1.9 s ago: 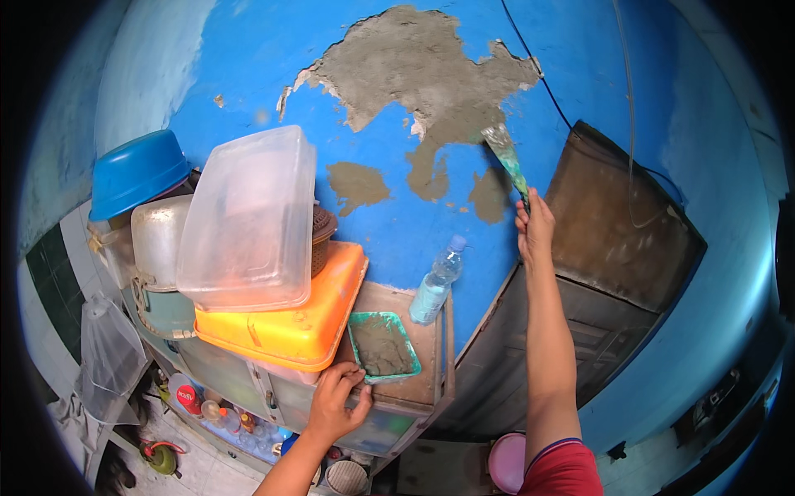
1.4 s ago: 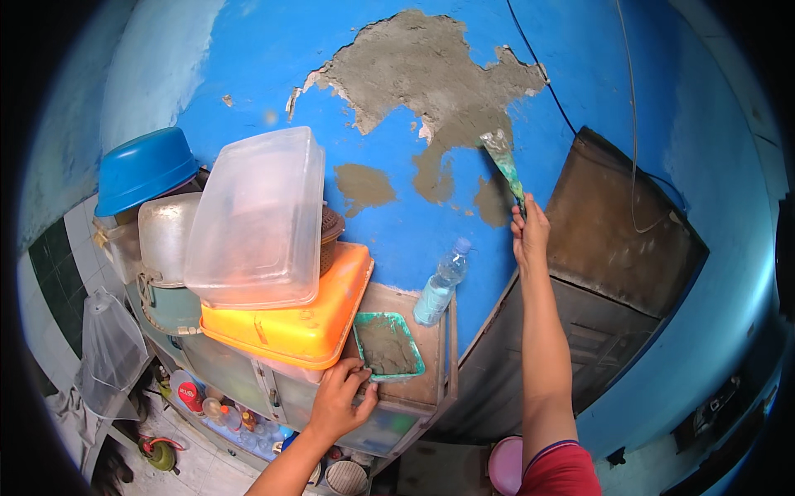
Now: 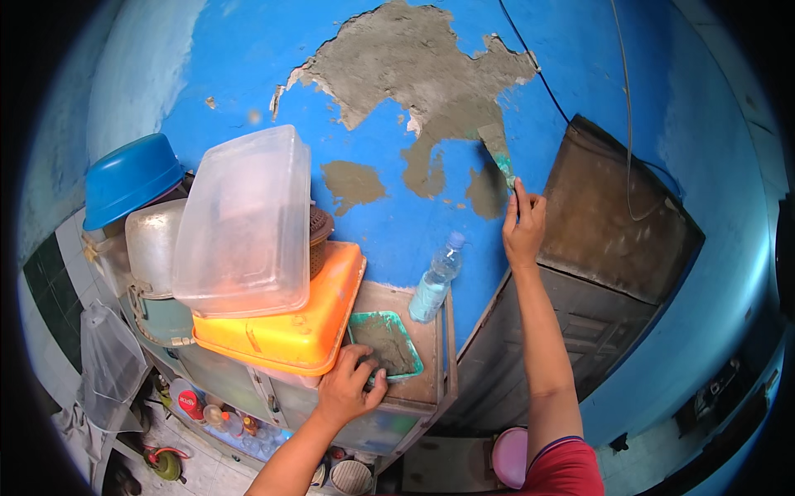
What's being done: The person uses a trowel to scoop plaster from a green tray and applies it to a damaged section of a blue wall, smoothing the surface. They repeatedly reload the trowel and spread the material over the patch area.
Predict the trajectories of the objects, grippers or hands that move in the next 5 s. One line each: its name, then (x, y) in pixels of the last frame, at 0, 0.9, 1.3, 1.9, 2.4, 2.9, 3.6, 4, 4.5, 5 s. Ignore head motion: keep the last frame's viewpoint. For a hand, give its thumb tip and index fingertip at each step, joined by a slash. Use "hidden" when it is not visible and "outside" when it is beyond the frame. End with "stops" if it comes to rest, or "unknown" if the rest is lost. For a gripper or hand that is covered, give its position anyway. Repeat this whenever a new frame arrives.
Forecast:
green-handled trowel: (502, 159) (488, 156) (497, 175) (468, 247) (402, 347) (400, 344) (403, 353) (402, 340) (395, 350) (402, 345)
left hand: (378, 371)/(373, 365) (376, 372)/(370, 367) (380, 373)/(373, 367) (376, 381)/(372, 379) stops
right hand: (511, 197)/(515, 180) (493, 194)/(496, 174) (503, 216)/(507, 197) (500, 283)/(496, 266) (421, 361)/(417, 352) (416, 353)/(413, 346) (424, 361)/(421, 354) (417, 353)/(415, 344) (412, 357)/(409, 350) (419, 356)/(416, 349)

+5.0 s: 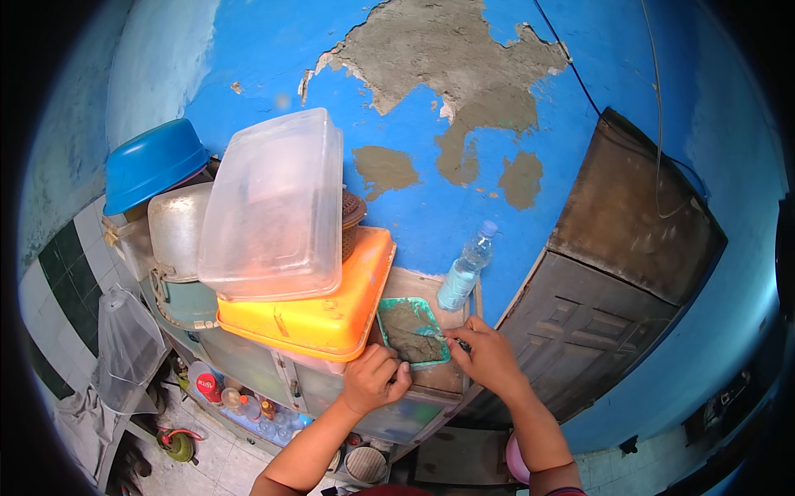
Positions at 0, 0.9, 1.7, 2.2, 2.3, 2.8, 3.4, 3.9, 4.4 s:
green-handled trowel: (432, 332) (429, 333) (443, 330) (479, 260) (501, 229) (525, 156) (532, 153) (537, 153) (523, 160)
right hand: (448, 344)/(445, 337) (448, 343)/(444, 333) (467, 350)/(469, 333) (505, 289)/(508, 276) (524, 250)/(522, 244) (549, 182)/(539, 186) (554, 180)/(545, 184) (560, 179)/(551, 185) (545, 182)/(537, 187)

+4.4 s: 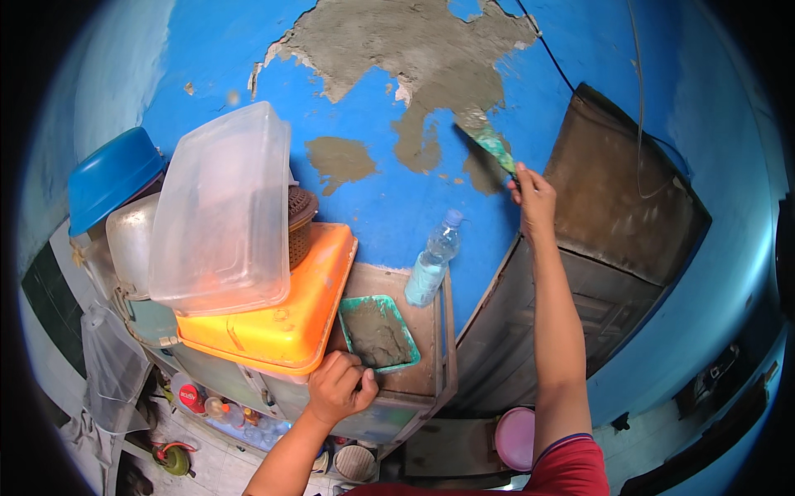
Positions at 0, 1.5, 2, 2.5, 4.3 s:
green-handled trowel: (492, 143) (512, 149) (510, 151) (511, 165) (514, 155)
right hand: (517, 164)/(509, 170) (534, 181)/(523, 185) (532, 185)/(519, 192) (534, 195)/(524, 201) (533, 185)/(521, 193)

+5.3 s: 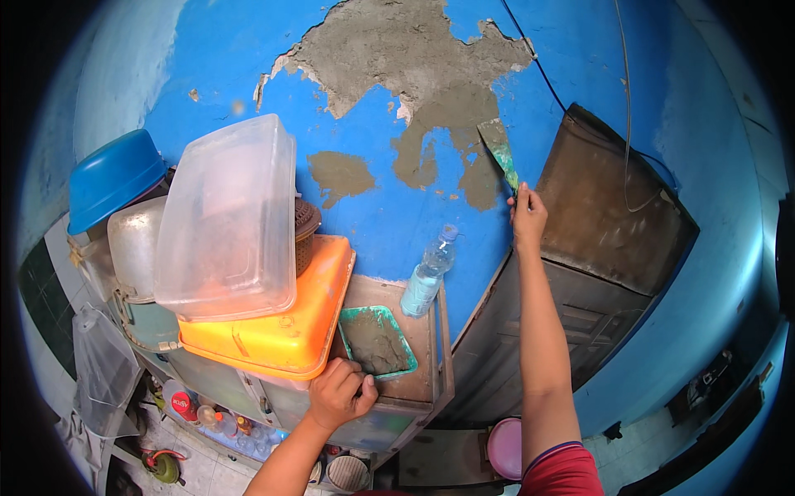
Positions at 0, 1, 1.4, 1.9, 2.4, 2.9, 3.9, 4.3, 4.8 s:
green-handled trowel: (502, 155) (449, 166) (467, 194) (465, 189) (436, 175) (449, 182) (446, 176) (451, 181) (454, 181)
right hand: (523, 186)/(512, 196) (478, 184)/(474, 189) (496, 206)/(493, 212) (492, 203)/(491, 207) (462, 186)/(464, 189) (476, 198)/(488, 204) (477, 185)/(487, 193) (478, 187)/(493, 194) (484, 190)/(497, 199)

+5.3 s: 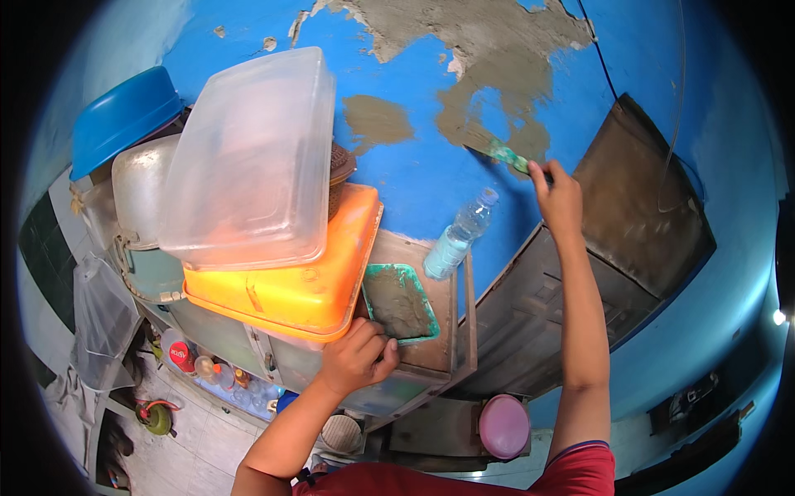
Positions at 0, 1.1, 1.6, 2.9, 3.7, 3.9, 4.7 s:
green-handled trowel: (501, 151) (514, 168) (436, 288) (447, 297) (429, 307) (426, 302) (430, 310)
right hand: (529, 165)/(540, 175) (541, 184)/(546, 192) (467, 305)/(470, 306) (483, 320)/(488, 306) (448, 324)/(454, 312) (444, 316)/(450, 305) (456, 321)/(460, 311)

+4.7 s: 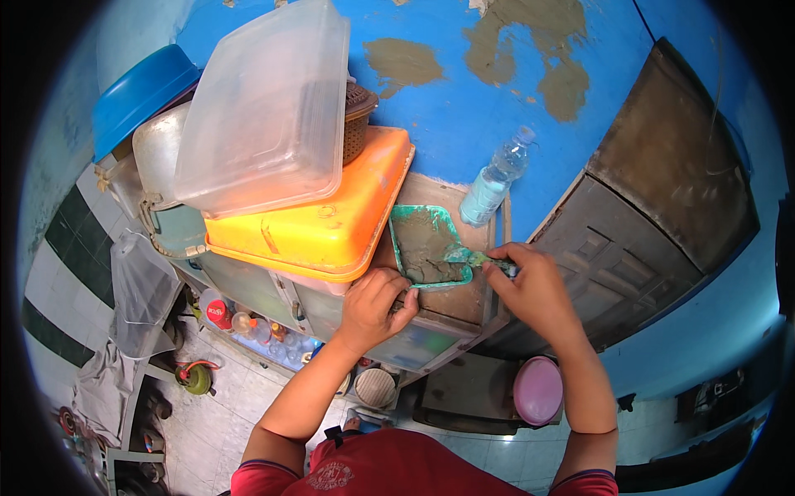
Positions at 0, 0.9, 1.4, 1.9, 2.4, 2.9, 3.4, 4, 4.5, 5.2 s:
green-handled trowel: (463, 255) (461, 273) (460, 249) (448, 252) (453, 238) (467, 224) (475, 223) (482, 199) (478, 206) (475, 205)
left hand: (413, 291)/(406, 284) (412, 292)/(406, 285) (411, 293)/(404, 286) (413, 292)/(406, 286) (414, 291)/(408, 284) (414, 291)/(407, 285) (413, 291)/(407, 282) (335, 279)/(312, 274) (169, 204)/(194, 213) (178, 141)/(207, 149)
right hand: (490, 268)/(497, 259) (490, 284)/(493, 274) (487, 266)/(493, 259) (471, 274)/(470, 257) (492, 253)/(487, 247) (505, 252)/(498, 251) (503, 256)/(509, 247) (499, 245)/(509, 238) (493, 246)/(503, 238) (490, 247)/(500, 238)

